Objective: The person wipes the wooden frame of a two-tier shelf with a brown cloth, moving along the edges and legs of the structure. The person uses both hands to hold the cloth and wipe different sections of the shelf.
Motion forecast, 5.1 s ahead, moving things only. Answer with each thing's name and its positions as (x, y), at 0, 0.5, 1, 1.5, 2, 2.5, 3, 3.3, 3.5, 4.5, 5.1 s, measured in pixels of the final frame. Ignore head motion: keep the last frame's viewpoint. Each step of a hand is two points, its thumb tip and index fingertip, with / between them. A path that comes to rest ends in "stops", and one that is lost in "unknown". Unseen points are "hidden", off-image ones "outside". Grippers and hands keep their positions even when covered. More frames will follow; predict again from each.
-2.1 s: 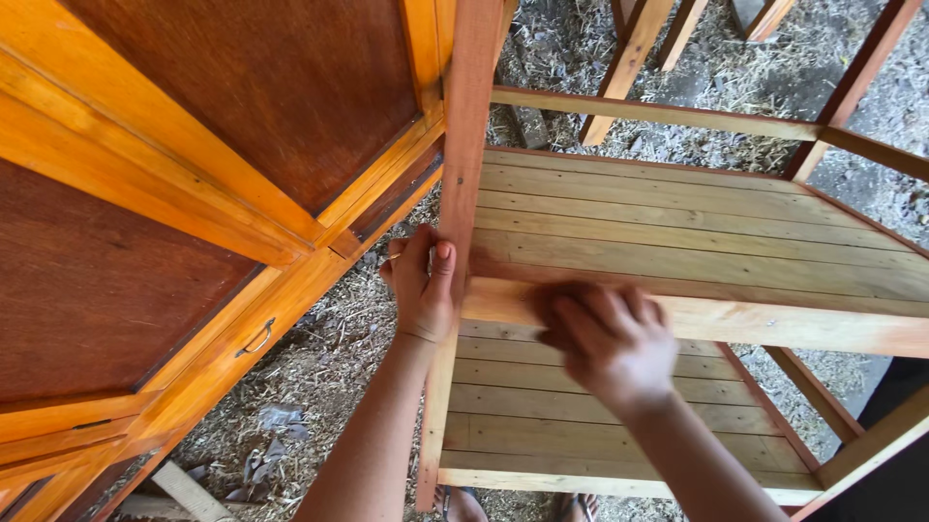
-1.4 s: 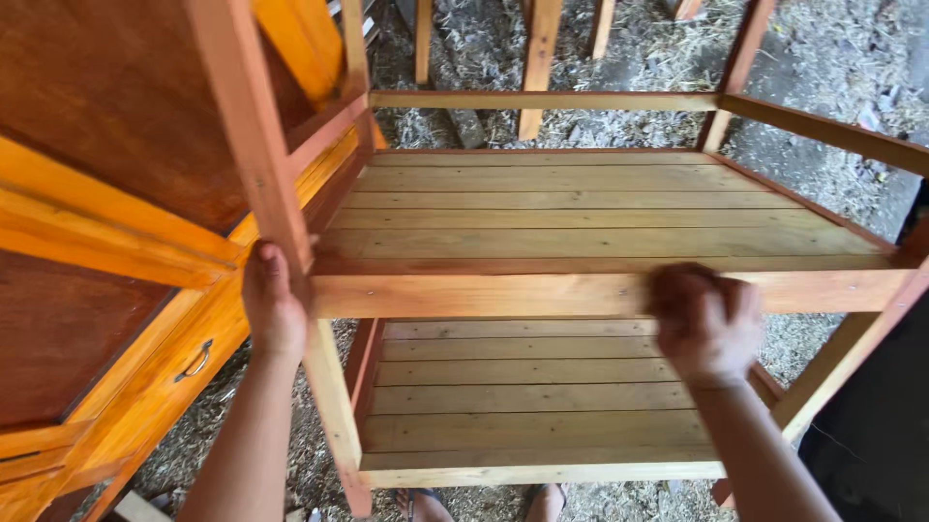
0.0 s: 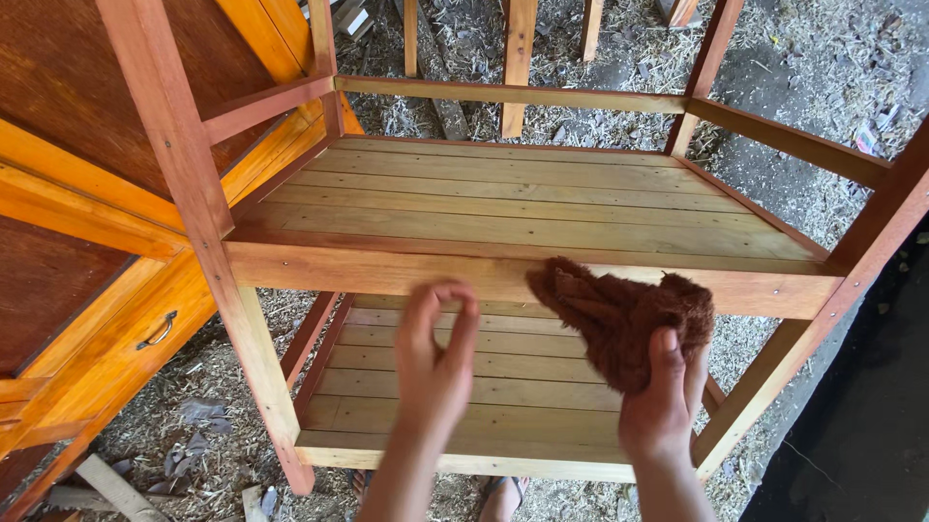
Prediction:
brown cloth: (631, 319) (439, 273) (630, 284) (724, 296) (477, 276) (762, 278) (323, 266) (524, 277) (413, 269) (377, 256) (412, 270)
left hand: (473, 301)/(473, 300) (447, 280)/(425, 240) (432, 286)/(432, 250) (430, 284)/(430, 249) (434, 290)/(427, 248) (446, 286)/(441, 241) (303, 286)/(294, 233) (328, 275)/(311, 235) (322, 272)/(310, 238) (320, 261)/(310, 229) (322, 267)/(315, 230)
right hand: (657, 333)/(653, 287) (447, 300)/(438, 283) (615, 292)/(593, 287) (704, 306)/(695, 298) (493, 303)/(466, 283) (754, 281)/(771, 280) (323, 301)/(308, 278) (507, 280)/(522, 266) (414, 296)/(405, 274) (380, 283)/(385, 255) (410, 269)/(412, 250)

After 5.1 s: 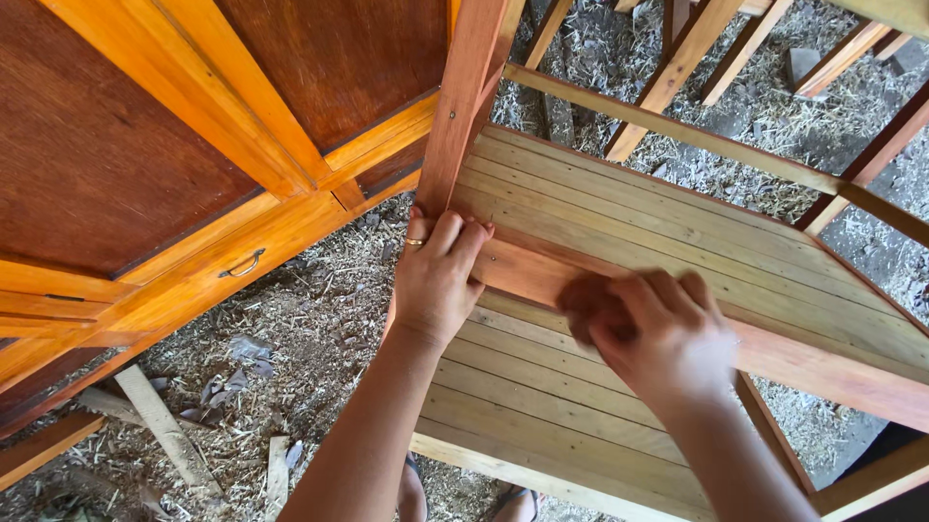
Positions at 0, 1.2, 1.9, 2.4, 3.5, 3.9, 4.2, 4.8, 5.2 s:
brown cloth: (595, 307) (676, 332) (923, 440) (615, 461) (599, 465) (606, 448) (610, 423) (588, 439) (655, 481)
left hand: (470, 267)/(488, 230) (460, 285)/(464, 238) (539, 334)/(529, 285) (528, 434)/(540, 386) (527, 442)/(520, 439) (534, 416)/(524, 414) (539, 387)/(529, 382) stops
right hand: (590, 305)/(604, 287) (687, 321)/(700, 332) outside (635, 450)/(648, 442) (604, 473)/(617, 465) (606, 438)/(631, 446) (603, 417)/(629, 413) (582, 450)/(589, 447) (640, 478)/(641, 475)

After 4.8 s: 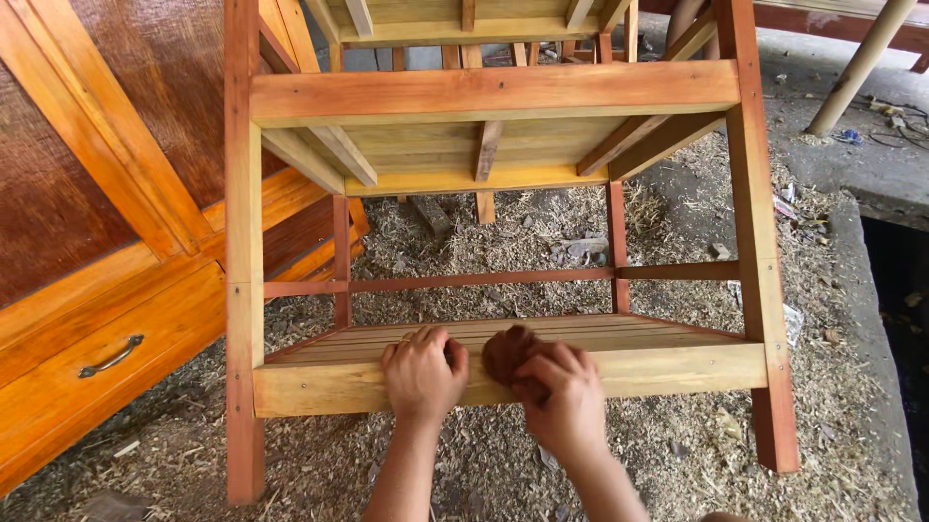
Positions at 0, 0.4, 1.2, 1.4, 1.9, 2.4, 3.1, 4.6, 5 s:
brown cloth: (512, 358) (597, 357) (713, 376) (496, 390) (746, 366) (752, 361) (737, 370) (797, 374) (768, 356)
left hand: (449, 340)/(445, 346) (445, 332)/(442, 340) (440, 345)/(434, 353) (437, 347)/(433, 355) (480, 343)/(476, 339) (631, 338)/(612, 328) (627, 345)/(607, 352) (632, 342)/(616, 339) (634, 340)/(617, 338)
right hand: (517, 379)/(518, 366) (587, 371)/(578, 356) (703, 364)/(701, 365) (508, 418)/(493, 402) (734, 367)/(743, 364) (740, 351)/(766, 360) (723, 364)/(759, 375) (876, 313)/(872, 314) (870, 246)/(850, 244)

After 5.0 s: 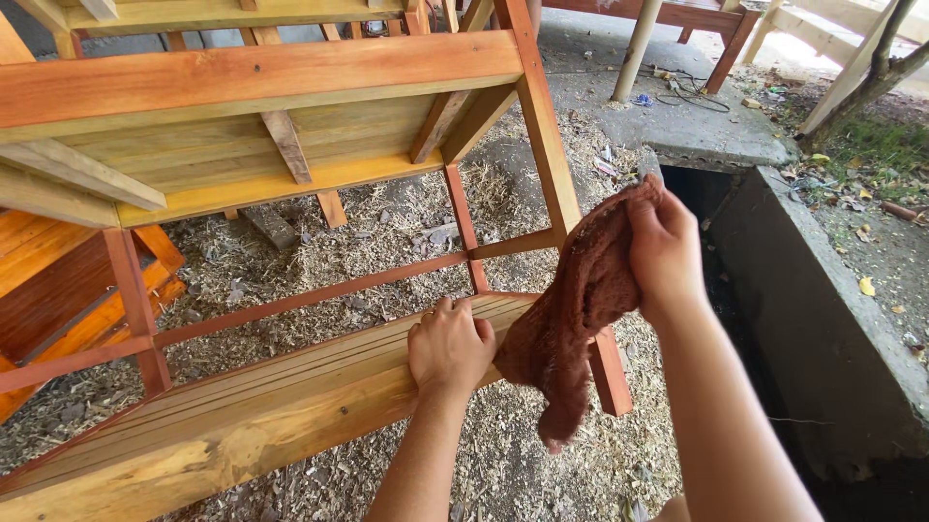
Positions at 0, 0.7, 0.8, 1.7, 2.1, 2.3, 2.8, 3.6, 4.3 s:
brown cloth: (578, 307) (529, 352) (562, 347) (553, 339) (563, 345) stops
left hand: (473, 319)/(460, 320) (477, 324)/(462, 328) (476, 326)/(462, 329) (471, 328)/(459, 350) (471, 327)/(459, 347) (472, 326)/(459, 343) (472, 326)/(460, 347) (410, 339)/(417, 324) (309, 393)/(310, 386)
right hand: (629, 196)/(617, 197) (551, 362)/(543, 332) (579, 341)/(579, 320) (569, 319)/(564, 298) (574, 329)/(575, 300) (581, 343)/(581, 312) (570, 339)/(573, 299) (559, 336)/(575, 304) (543, 338)/(550, 307)

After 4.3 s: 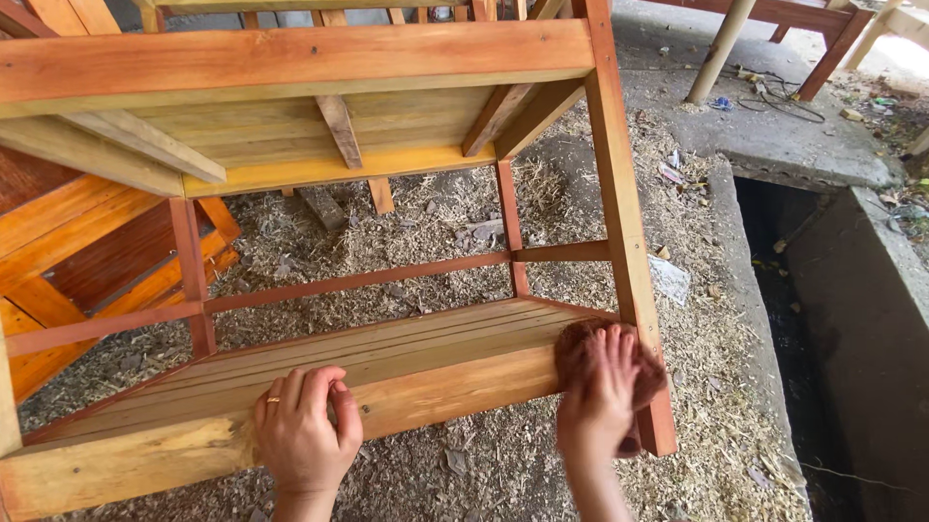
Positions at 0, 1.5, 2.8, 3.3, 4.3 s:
brown cloth: (607, 370) (561, 220) (487, 367) (577, 360) (485, 387)
right hand: (586, 360)/(599, 327) outside (483, 355)/(496, 333) (567, 365)/(591, 315) (517, 411)/(529, 388)

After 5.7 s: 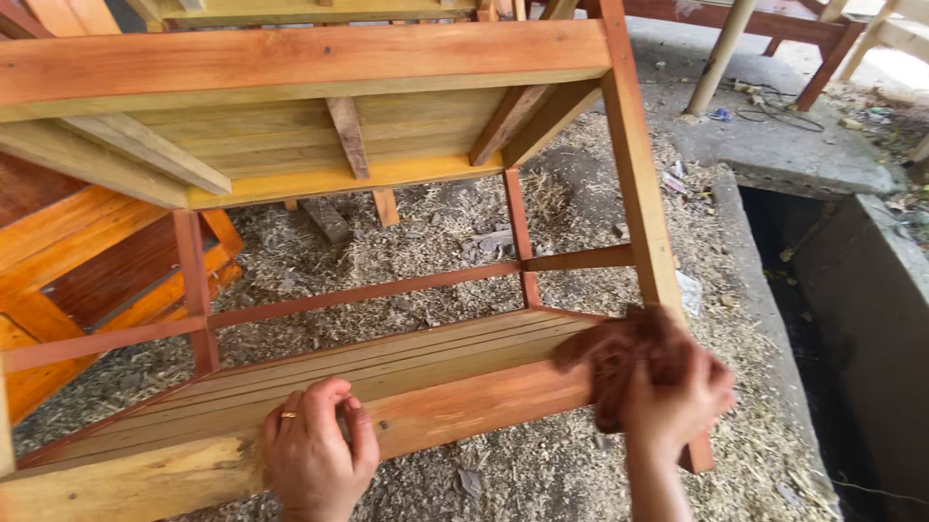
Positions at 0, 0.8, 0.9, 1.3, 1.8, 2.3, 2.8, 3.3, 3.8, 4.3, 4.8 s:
brown cloth: (627, 362) (641, 363) (603, 369) (443, 419) (565, 380) (256, 421) (338, 404) (125, 456) (366, 400) (96, 446) (399, 427)
left hand: (352, 404)/(342, 388) (354, 407)/(347, 389) (354, 403)/(349, 386) (347, 403)/(344, 384) (358, 407)/(352, 389) (259, 424)/(239, 404) (405, 410)/(353, 358) (157, 408)/(96, 404) (427, 394)/(399, 363) (129, 387)/(92, 389) (440, 430)/(423, 430)
right hand: (634, 355)/(670, 341) (665, 370)/(681, 369) (610, 374)/(630, 371) (479, 420)/(489, 406) (582, 388)/(602, 381) (266, 431)/(262, 394) (422, 331)/(424, 317) (421, 338)/(428, 336) (448, 340)/(433, 315) (432, 345)/(425, 331) (431, 349)/(425, 339)

